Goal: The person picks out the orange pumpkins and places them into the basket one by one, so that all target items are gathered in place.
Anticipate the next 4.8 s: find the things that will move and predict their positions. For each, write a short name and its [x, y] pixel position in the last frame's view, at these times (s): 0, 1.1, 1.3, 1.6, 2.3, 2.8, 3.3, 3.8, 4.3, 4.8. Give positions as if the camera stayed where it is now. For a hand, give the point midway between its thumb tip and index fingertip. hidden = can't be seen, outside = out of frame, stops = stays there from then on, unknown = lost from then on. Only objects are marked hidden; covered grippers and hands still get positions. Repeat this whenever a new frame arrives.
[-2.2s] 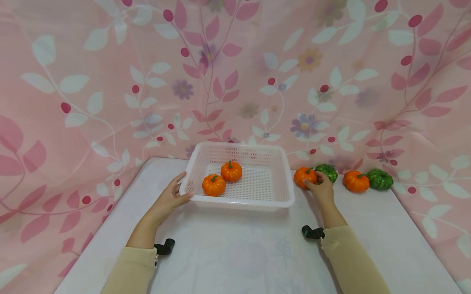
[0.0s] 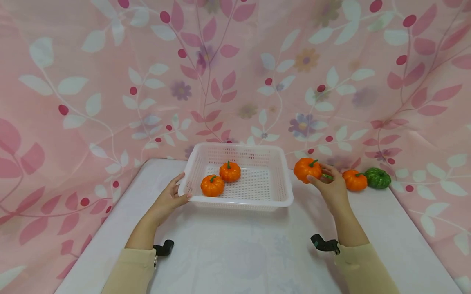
small orange pumpkin: [307, 170] [276, 173] [270, 173] [262, 175] [250, 182] [248, 186] stops
right hand: [314, 169] [283, 173] [276, 173] [266, 173] [250, 179] [248, 182] stops

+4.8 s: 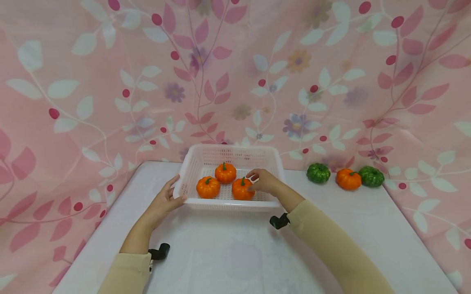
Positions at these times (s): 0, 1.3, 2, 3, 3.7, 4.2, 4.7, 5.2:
right hand: [245, 184] [263, 176] [287, 176] [326, 184] [346, 185] [352, 183] [357, 179] [356, 178]

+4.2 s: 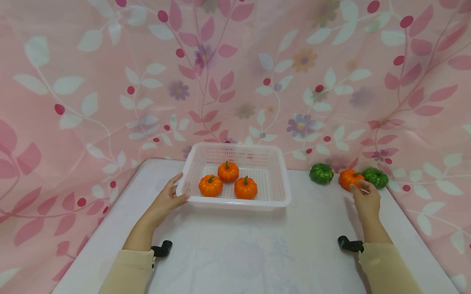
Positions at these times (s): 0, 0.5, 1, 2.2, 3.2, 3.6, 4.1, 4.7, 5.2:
small orange pumpkin: [351, 180] [351, 180] [351, 180] [352, 181] [354, 179] [351, 180] [346, 181] [328, 174] [311, 168]
right hand: [355, 184] [361, 180] [360, 179] [359, 181] [362, 178] [360, 180] [353, 180] [336, 173] [318, 165]

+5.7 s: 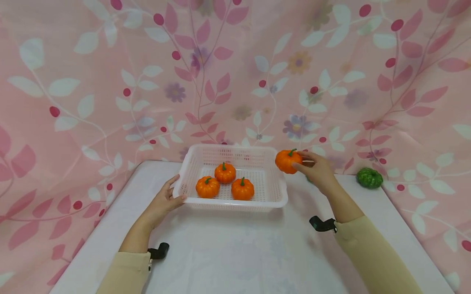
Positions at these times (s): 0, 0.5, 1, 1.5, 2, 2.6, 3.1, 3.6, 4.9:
small orange pumpkin: [288, 161] [274, 156] [262, 159] [252, 163] [250, 166] [249, 170] stops
right hand: [294, 158] [279, 153] [265, 154] [254, 159] [250, 162] [249, 166] [250, 169] [250, 169] [255, 160]

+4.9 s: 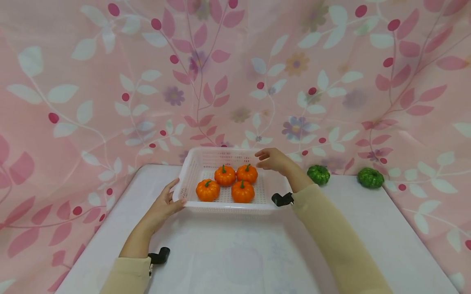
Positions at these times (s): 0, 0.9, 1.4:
right hand: [255, 161] [268, 168] [278, 175]

